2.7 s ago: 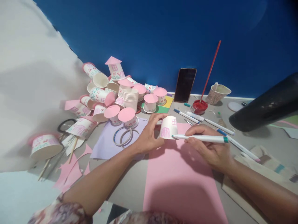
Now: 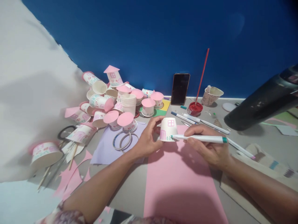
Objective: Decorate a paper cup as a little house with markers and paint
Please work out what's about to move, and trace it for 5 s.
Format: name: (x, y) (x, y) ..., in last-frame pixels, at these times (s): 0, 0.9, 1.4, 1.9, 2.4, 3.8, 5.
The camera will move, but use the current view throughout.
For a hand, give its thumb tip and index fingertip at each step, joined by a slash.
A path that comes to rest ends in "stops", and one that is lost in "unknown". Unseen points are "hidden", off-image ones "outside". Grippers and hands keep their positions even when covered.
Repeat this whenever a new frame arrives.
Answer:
white marker with green end: (200, 138) (202, 133) (203, 134) (205, 130) (206, 133) (198, 121) (201, 139)
right hand: (187, 138)/(186, 137) (190, 132)/(188, 134) (190, 134)/(189, 137) (192, 130)/(190, 134) (191, 133)/(190, 136) (184, 133)/(184, 115) (187, 140)/(182, 135)

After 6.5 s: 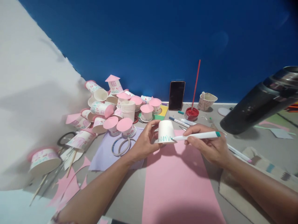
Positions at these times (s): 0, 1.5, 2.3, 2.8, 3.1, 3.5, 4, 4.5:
white marker with green end: (197, 136) (184, 129) (190, 139) (192, 137) (194, 136) (197, 133) (201, 131) (201, 127)
left hand: (168, 144)/(162, 123) (172, 153)/(165, 124) (167, 145)/(164, 123) (167, 145)/(163, 123) (167, 145)/(161, 122) stops
right hand: (187, 137)/(183, 138) (174, 151)/(173, 122) (187, 143)/(182, 140) (188, 139)/(184, 138) (191, 136)/(187, 137) (196, 132)/(191, 134) (200, 127)/(194, 132) (203, 124)/(195, 128)

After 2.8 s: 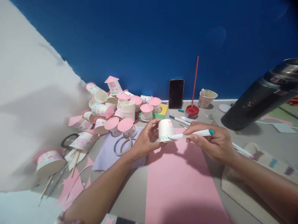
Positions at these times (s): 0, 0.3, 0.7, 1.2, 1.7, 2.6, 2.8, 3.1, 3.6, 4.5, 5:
white marker with green end: (192, 134) (194, 134) (197, 130) (200, 128) (200, 124) (195, 131) (193, 132) (194, 131) (193, 134) (190, 138) (191, 119)
left hand: (167, 144)/(163, 122) (167, 143)/(161, 121) (168, 143)/(161, 121) (168, 142)/(160, 121) (168, 141)/(160, 120) (166, 144)/(162, 123) (167, 144)/(163, 124) (166, 144)/(163, 124) (164, 145)/(164, 125) (165, 146)/(165, 125) (164, 139)/(158, 118)
right hand: (188, 136)/(184, 135) (191, 134)/(187, 134) (195, 130)/(190, 131) (200, 125)/(193, 130) (201, 121)/(194, 125) (193, 129)/(188, 132) (191, 130)/(186, 133) (194, 129)/(188, 134) (190, 132)/(186, 137) (187, 134)/(184, 138) (193, 119)/(187, 118)

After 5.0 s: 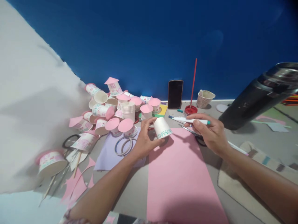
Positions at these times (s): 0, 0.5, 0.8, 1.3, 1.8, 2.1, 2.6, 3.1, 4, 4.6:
white paper cup with drawn windows and grass: (162, 128) (162, 128) (163, 130) (172, 139) (172, 139) (172, 139) (172, 139) (172, 139) (170, 133) (167, 130)
white marker with green end: (189, 120) (184, 119) (183, 121) (185, 115) (185, 120) (177, 127) (175, 136) (179, 124) (187, 129) (187, 129)
pink marker cap: hidden hidden hidden (161, 129) (162, 129) (156, 126) (162, 135) (166, 122) (175, 125) (175, 125)
left hand: (164, 139)/(157, 119) (164, 136)/(156, 119) (165, 137)/(163, 123) (159, 135)/(159, 120) (157, 134)/(159, 136) (155, 127)/(157, 126) (163, 135)/(168, 134) (160, 133)/(160, 123) (166, 139)/(169, 126) (163, 137)/(169, 127)
right hand: (191, 120)/(186, 119) (186, 121)/(183, 117) (185, 122)/(182, 118) (187, 119)/(185, 115) (187, 121)/(183, 120) (182, 129)/(178, 128) (178, 136)/(175, 136) (184, 126)/(180, 126) (203, 125)/(205, 120) (202, 125)/(204, 119)

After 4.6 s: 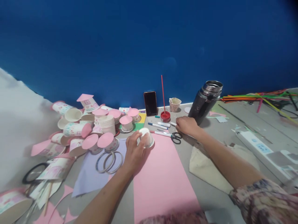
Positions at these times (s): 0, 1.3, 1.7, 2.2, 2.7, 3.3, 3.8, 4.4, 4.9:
white paper cup with drawn windows and grass: (147, 138) (147, 136) (147, 137) (146, 136) (137, 137) (141, 140) stops
white marker with green end: (162, 134) (165, 137) (160, 188) (163, 151) (168, 135) (173, 146) (168, 146) (165, 149) (187, 136)
pink marker cap: (153, 132) (157, 128) (149, 178) (154, 146) (153, 136) (160, 156) (158, 156) (155, 159) (179, 131)
left hand: (145, 144)/(148, 135) (150, 144)/(149, 133) (150, 144)/(149, 133) (149, 144)/(149, 133) (138, 144)/(139, 133) (161, 154)/(163, 161) (160, 154)/(161, 165) (157, 155)/(158, 162) (151, 158)/(152, 160)
right hand: (176, 127)/(177, 122) (166, 146)/(167, 145) (163, 200)/(169, 195) (164, 153)/(165, 149) (167, 136)/(167, 135) (162, 146)/(162, 152) (161, 147)/(161, 151) (164, 145)/(164, 150) (194, 138)/(192, 139)

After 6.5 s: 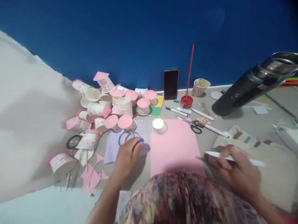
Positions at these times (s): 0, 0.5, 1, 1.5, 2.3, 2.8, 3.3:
white paper cup with drawn windows and grass: (159, 126) (160, 126) (156, 118) (172, 137) (158, 132) (162, 133) (162, 134)
white marker with pink end: (235, 159) (218, 141) (217, 134) (197, 126) (207, 143) (183, 155) (180, 157)
left hand: (142, 142)/(144, 143) (159, 138)/(161, 124) (155, 125)/(153, 110) (175, 153)/(167, 118) (160, 141)/(156, 117) (165, 142)/(162, 120) (165, 143)/(163, 121)
right hand: (208, 154)/(223, 167) (206, 136)/(197, 137) (204, 128)/(199, 134) (181, 156)/(181, 120) (202, 138)/(192, 130) (179, 151)/(175, 152) (178, 150)/(173, 152)

